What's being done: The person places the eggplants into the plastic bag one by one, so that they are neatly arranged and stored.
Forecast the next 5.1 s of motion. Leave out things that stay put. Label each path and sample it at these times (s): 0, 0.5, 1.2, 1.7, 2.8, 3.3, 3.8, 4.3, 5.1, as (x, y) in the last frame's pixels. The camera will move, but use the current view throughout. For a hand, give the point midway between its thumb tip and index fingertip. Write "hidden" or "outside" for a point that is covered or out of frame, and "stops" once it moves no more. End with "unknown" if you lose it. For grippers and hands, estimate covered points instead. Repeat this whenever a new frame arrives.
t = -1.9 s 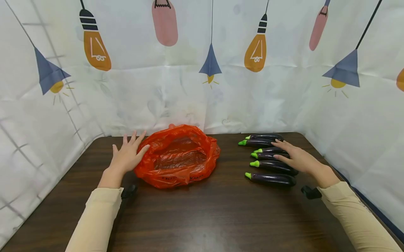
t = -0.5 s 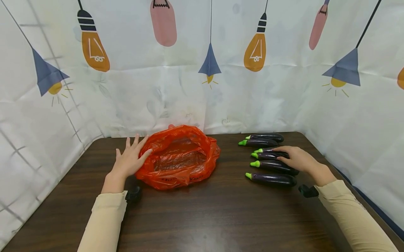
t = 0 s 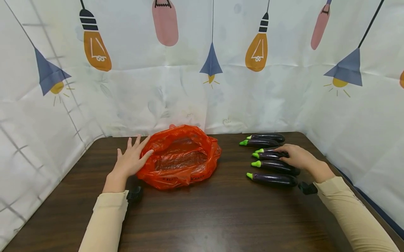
purple eggplant with green stem: (275, 155) (275, 155) (275, 154) (274, 152) (259, 149) (249, 151) (239, 151) (226, 152) (208, 150)
right hand: (273, 157) (273, 158) (273, 157) (273, 153) (257, 150) (248, 151) (238, 151) (226, 152) (207, 151)

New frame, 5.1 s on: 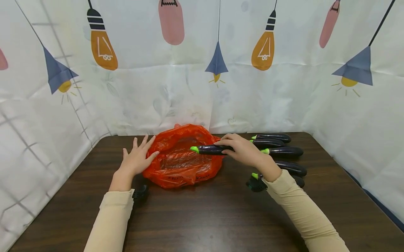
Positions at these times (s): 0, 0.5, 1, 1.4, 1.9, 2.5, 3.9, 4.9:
purple eggplant with green stem: (213, 150) (201, 153) (191, 156) (189, 160) (186, 162) stops
right hand: (213, 151) (199, 153) (190, 156) (187, 159) (184, 161) (180, 165) (177, 167) (189, 163)

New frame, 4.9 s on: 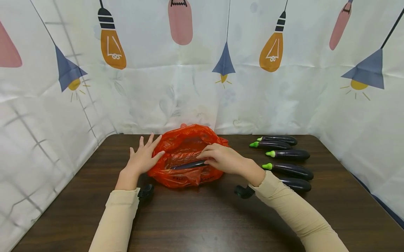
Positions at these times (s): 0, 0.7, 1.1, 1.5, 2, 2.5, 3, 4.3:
right hand: (195, 163) (218, 164) (233, 166) (248, 169) (260, 174) (269, 181) (274, 186) (281, 186)

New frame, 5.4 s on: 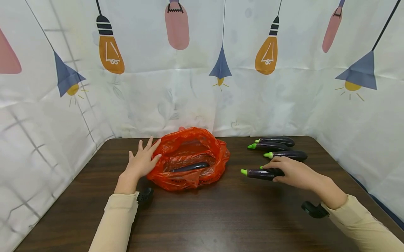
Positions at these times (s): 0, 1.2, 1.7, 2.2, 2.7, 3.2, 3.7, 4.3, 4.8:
purple eggplant with green stem: (267, 174) (248, 166) (238, 162) (226, 157) (216, 153) (204, 150) (195, 152) (189, 154) (187, 158)
right hand: (264, 177) (245, 168) (236, 164) (224, 159) (213, 154) (201, 150) (192, 152) (186, 154) (182, 157)

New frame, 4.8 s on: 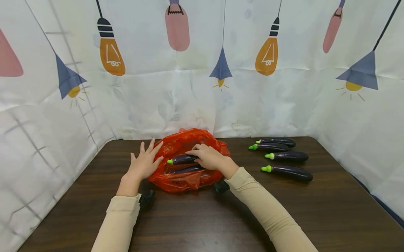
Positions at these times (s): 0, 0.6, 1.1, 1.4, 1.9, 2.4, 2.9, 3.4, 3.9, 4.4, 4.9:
right hand: (183, 158) (181, 160) (179, 162) (178, 164) (178, 165) (181, 162) (185, 162) (194, 165) (205, 172) (221, 173) (239, 169)

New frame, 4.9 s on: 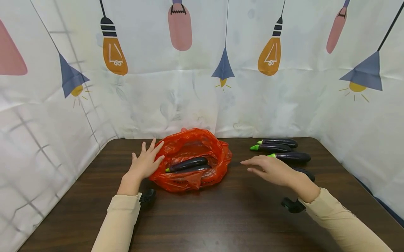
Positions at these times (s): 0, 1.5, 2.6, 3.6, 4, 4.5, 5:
purple eggplant with green stem: (302, 173) (302, 173) (290, 171) (288, 166) (283, 161) (272, 156) (260, 153)
right hand: (240, 169) (275, 170) (283, 174) (281, 168) (276, 163) (266, 158) (255, 154)

